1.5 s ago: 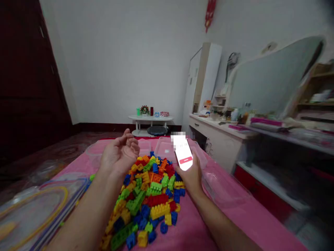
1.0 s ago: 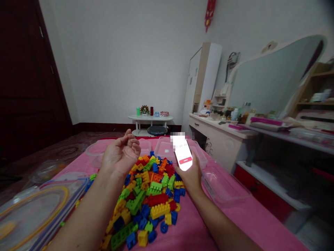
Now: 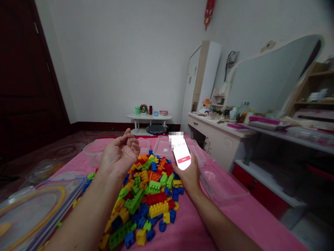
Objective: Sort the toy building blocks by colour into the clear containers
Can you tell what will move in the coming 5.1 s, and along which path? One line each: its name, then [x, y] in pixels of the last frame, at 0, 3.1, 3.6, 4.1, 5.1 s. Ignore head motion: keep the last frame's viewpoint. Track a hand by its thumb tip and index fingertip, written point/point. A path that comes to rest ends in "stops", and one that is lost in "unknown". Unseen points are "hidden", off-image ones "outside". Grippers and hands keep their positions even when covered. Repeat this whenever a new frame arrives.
pile of mixed-colour building blocks: [148, 195] [148, 195] [148, 195] [148, 195] [129, 201]

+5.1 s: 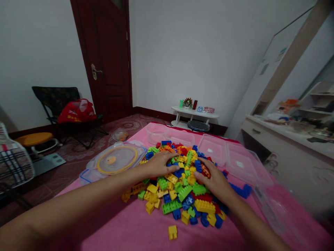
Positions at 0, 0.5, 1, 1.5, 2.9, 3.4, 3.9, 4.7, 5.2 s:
pile of mixed-colour building blocks: [178, 181] [182, 182] [182, 182] [182, 181] [186, 185] [185, 184] [186, 188] [187, 190] [183, 184]
left hand: [179, 167]/[179, 154] [133, 203]/[143, 179] [129, 218]/[142, 190] [144, 207]/[149, 175] [170, 151]/[159, 150] [175, 162]/[169, 151] [161, 198]/[169, 163] [192, 154]/[186, 152] [189, 149]/[191, 144]
right hand: [197, 172]/[198, 159] [239, 240]/[239, 202] [227, 227]/[232, 194] [225, 218]/[229, 188] [224, 179]/[227, 175] [199, 161]/[195, 157] [221, 226]/[221, 183] [216, 168]/[212, 167] [186, 146]/[187, 142]

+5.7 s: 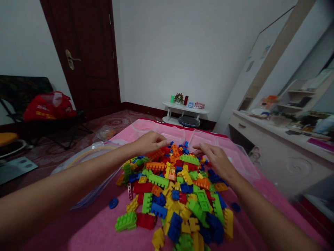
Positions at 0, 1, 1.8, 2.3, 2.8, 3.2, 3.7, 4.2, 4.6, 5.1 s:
first handful of green blocks: hidden hidden [209, 175] [214, 148] [202, 145] stops
right hand: [199, 145]/[192, 148] [192, 165]/[189, 156] [212, 181]/[207, 174] [211, 146]/[211, 147] [208, 138]/[209, 134] [187, 142]/[186, 135] [184, 144]/[187, 145] [184, 143]/[187, 149] [181, 140]/[178, 135] [185, 145]/[184, 143]

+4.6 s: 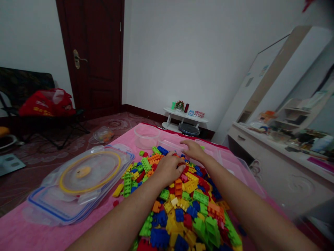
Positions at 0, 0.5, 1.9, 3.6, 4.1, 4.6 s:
left hand: [184, 166]/[186, 166] [184, 166]/[186, 166] [168, 144]/[169, 133] [207, 203]/[203, 177] [206, 202]/[202, 176] [204, 197]/[203, 176]
right hand: [184, 150]/[181, 144] [188, 155]/[186, 153] [198, 175]/[190, 171] unknown

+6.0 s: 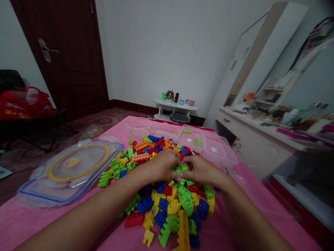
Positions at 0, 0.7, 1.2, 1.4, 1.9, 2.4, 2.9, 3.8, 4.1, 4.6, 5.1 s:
second handful of green blocks: [183, 168] [201, 136] [193, 135] stops
handful of blue blocks: hidden [200, 165] [195, 158] [197, 160] [200, 165] [201, 165] [187, 152] [181, 148] [179, 149] [151, 117] [145, 125]
left hand: [181, 182]/[180, 170] [177, 157]/[177, 151] [174, 161]/[175, 157] [174, 161]/[175, 157] [175, 161]/[175, 156] [175, 161]/[175, 157] [175, 159]/[177, 147] [180, 150]/[186, 139] [186, 154]/[186, 151] [154, 118]/[156, 120] [156, 128]/[157, 126]
right hand: [181, 176]/[181, 170] [200, 137]/[202, 138] [197, 163]/[193, 158] [198, 163]/[196, 162] [204, 168]/[200, 164] [204, 166]/[203, 163] [189, 152]/[190, 153] [185, 143]/[185, 141] [185, 141]/[185, 143] [195, 134]/[191, 136] [188, 142]/[186, 143]

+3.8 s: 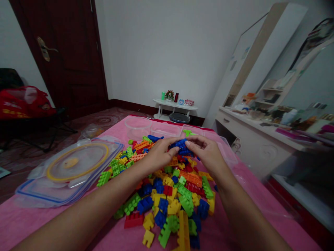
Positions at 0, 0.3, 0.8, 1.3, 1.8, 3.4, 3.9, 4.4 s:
handful of blue blocks: [182, 147] [180, 148] [151, 117] [145, 125] [141, 131] stops
handful of red blocks: hidden hidden hidden hidden [182, 158] [201, 145] hidden hidden
left hand: [181, 150]/[187, 139] [187, 154]/[186, 151] [155, 117]/[156, 120] [156, 127]/[157, 125] [157, 144]/[164, 138] [181, 144]/[182, 143] [175, 146]/[178, 146] [175, 151]/[178, 148]
right hand: [186, 143]/[185, 140] [185, 141]/[185, 142] [196, 133]/[191, 135] [188, 142]/[187, 143] [180, 161]/[177, 152] [194, 142]/[193, 139] unknown

